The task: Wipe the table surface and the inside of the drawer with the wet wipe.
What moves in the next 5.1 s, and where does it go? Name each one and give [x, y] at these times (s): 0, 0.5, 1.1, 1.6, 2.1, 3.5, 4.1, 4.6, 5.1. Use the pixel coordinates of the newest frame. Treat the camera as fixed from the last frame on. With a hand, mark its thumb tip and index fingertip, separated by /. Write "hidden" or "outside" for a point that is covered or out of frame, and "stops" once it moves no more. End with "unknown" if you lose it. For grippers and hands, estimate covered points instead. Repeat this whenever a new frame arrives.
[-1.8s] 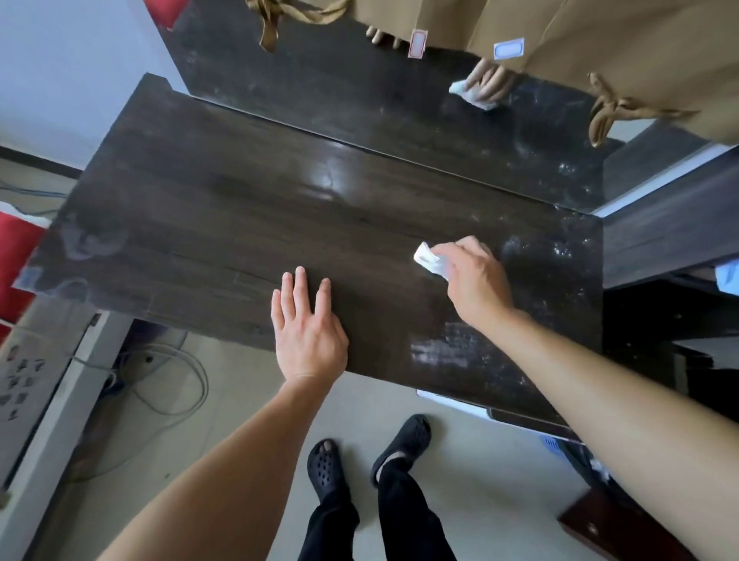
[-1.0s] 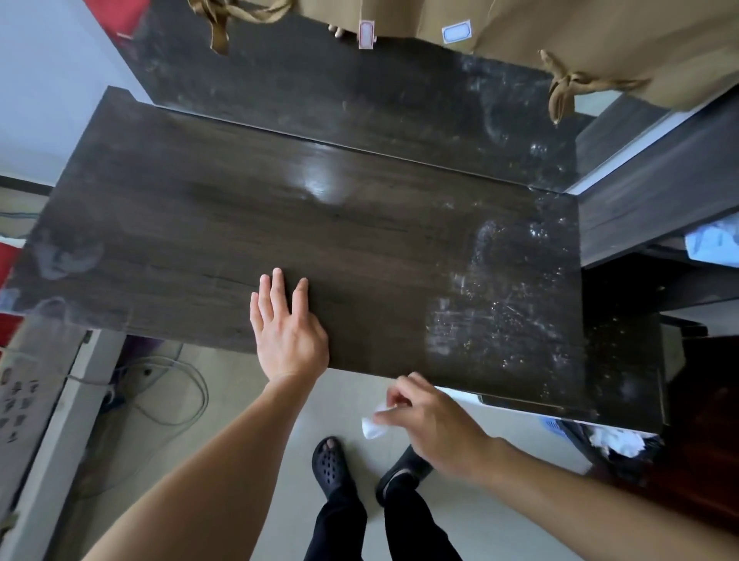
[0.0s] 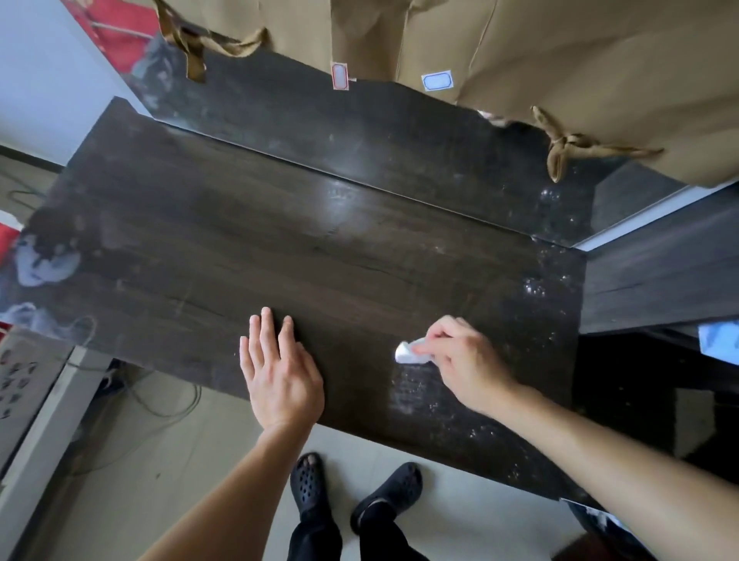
white wet wipe: [412, 352] [395, 349] [392, 449] [377, 488] [442, 299] [526, 241] [484, 270] [485, 344] [527, 319]
left hand: [291, 344]/[282, 324] [292, 344]/[282, 323] [292, 343]/[281, 322] [289, 347]/[282, 323] [289, 351]/[283, 318] [382, 377]/[373, 339] stops
right hand: [433, 347]/[414, 348] [421, 348]/[397, 343] [399, 447]/[391, 452] [397, 472]/[376, 481] [471, 311]/[450, 298] [546, 257]/[533, 240] [504, 287]/[488, 280] [506, 364]/[490, 347] [557, 340]/[537, 325]

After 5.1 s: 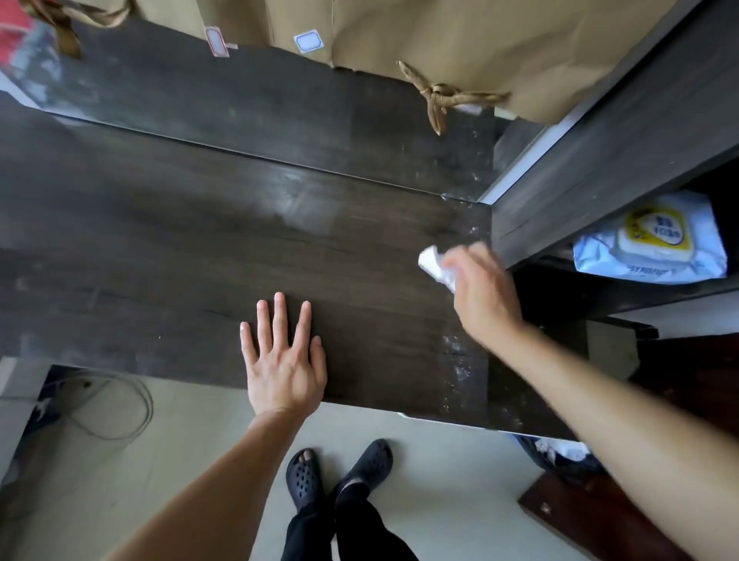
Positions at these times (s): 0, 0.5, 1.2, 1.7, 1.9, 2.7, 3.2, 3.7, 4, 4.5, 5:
white wet wipe: [436, 266] [437, 200] [467, 201] [461, 241] [460, 235] [437, 233] [477, 280] [485, 313] [463, 456] [437, 392] [427, 423]
right hand: [463, 280]/[445, 270] [451, 235]/[437, 198] [472, 235]/[479, 202] [485, 248]/[472, 239] [482, 255]/[465, 242] [464, 249]/[445, 242] [503, 301]/[484, 284] [508, 334]/[488, 314] [496, 456]/[465, 437] [468, 402]/[441, 388] [449, 427]/[425, 417]

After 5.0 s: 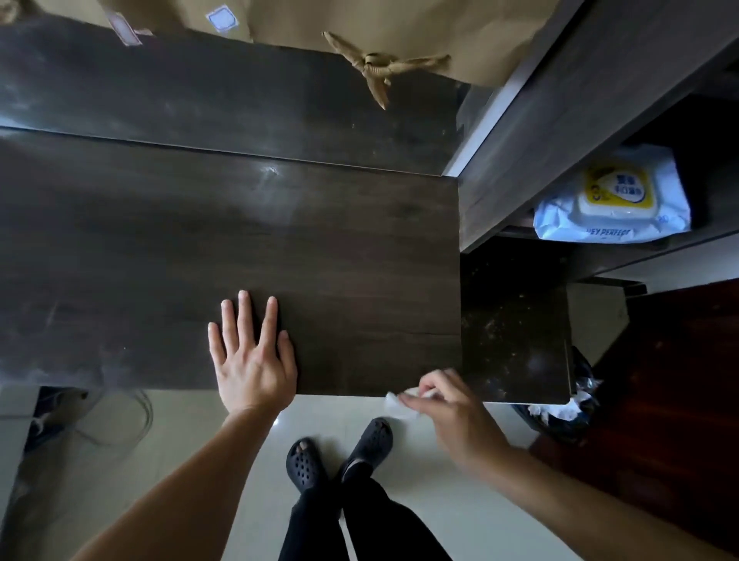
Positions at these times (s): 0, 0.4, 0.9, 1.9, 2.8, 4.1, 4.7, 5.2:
white wet wipe: [403, 404] [394, 387] [382, 365] [541, 269] [517, 285] [542, 319] [529, 284] [520, 257]
left hand: [279, 333]/[265, 301] [278, 332]/[264, 301] [278, 334]/[268, 304] [427, 331]/[406, 309] stops
right hand: [425, 406]/[400, 398] [424, 418]/[398, 390] [414, 385]/[382, 358] [554, 283]/[547, 260] [540, 304]/[523, 290] [558, 339]/[544, 315] [543, 305]/[529, 282] [533, 270]/[520, 253]

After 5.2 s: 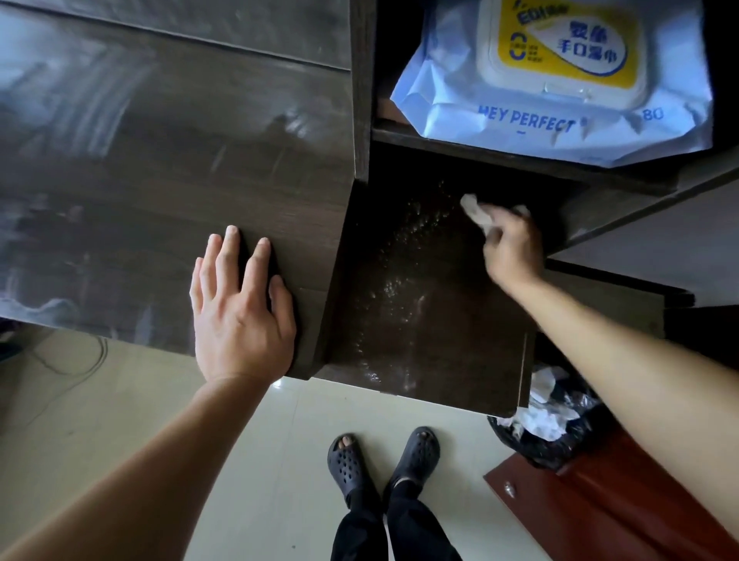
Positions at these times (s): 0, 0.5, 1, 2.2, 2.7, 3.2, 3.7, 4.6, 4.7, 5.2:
white wet wipe: [477, 213] [423, 308] [414, 306] [430, 256] [406, 365] [421, 296] [372, 398] [374, 223] [366, 253] [330, 418]
right hand: [493, 233]/[478, 209] [457, 309]/[429, 301] [445, 300]/[415, 295] [458, 281]/[432, 253] [413, 365]/[394, 357] [434, 290]/[429, 285] [379, 400]/[363, 400] [388, 214]/[381, 219] [373, 246]/[366, 251] [344, 416]/[330, 418]

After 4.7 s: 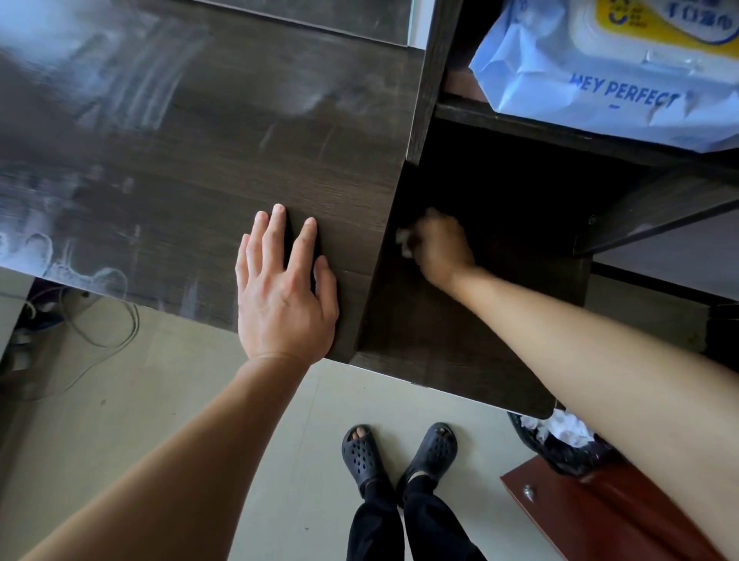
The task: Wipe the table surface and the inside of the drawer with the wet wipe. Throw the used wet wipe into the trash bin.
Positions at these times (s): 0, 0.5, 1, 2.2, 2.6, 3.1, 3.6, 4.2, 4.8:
white wet wipe: [405, 241] [363, 405] [446, 378] [414, 429] [572, 507] [658, 494] [654, 466] hidden hidden
blue wet wipe pack with yellow label: [633, 52] [633, 52] [633, 52] [633, 52] [633, 52] [633, 52] [633, 52] [633, 52] [659, 43]
left hand: [315, 256]/[303, 221] [315, 257]/[302, 222] [312, 259]/[302, 222] [311, 263]/[306, 226] [391, 314]/[394, 274] [608, 428]/[611, 424] [597, 406]/[604, 409] [551, 188]/[565, 160] [564, 57]/outside
right hand: [414, 234]/[405, 239] [376, 404]/[362, 405] [458, 386]/[447, 368] [427, 435]/[416, 421] [567, 504]/[578, 506] [654, 501]/[648, 505] [667, 454]/[656, 465] outside [737, 45]/outside

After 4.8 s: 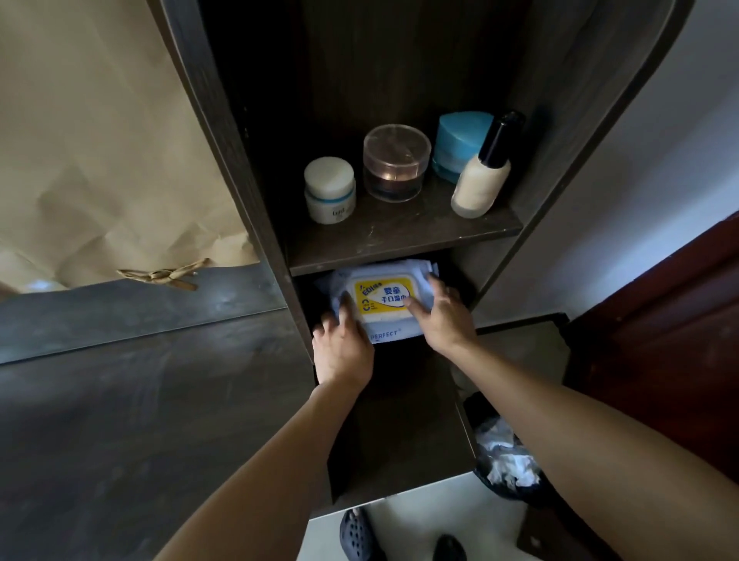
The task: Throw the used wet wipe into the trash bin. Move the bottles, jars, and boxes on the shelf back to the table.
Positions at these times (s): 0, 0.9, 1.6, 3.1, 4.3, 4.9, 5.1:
blue wet wipe pack with yellow label: [385, 300] [374, 367] [280, 465] [256, 424] stops
clear flat box with white label: hidden [426, 289] [426, 289] [421, 295] [276, 451] [29, 479] outside
small round red jar: hidden hidden [375, 316] [375, 316] [112, 548] hidden hidden
left hand: [354, 323]/[338, 290] [339, 430]/[317, 378] [208, 481]/[228, 440] [360, 352]/[364, 328] [123, 554]/[120, 549] outside outside
right hand: [406, 296]/[429, 272] [417, 352]/[433, 308] [318, 454]/[312, 446] [421, 306]/[423, 328] [289, 459]/[291, 470] [20, 473]/[26, 481] outside

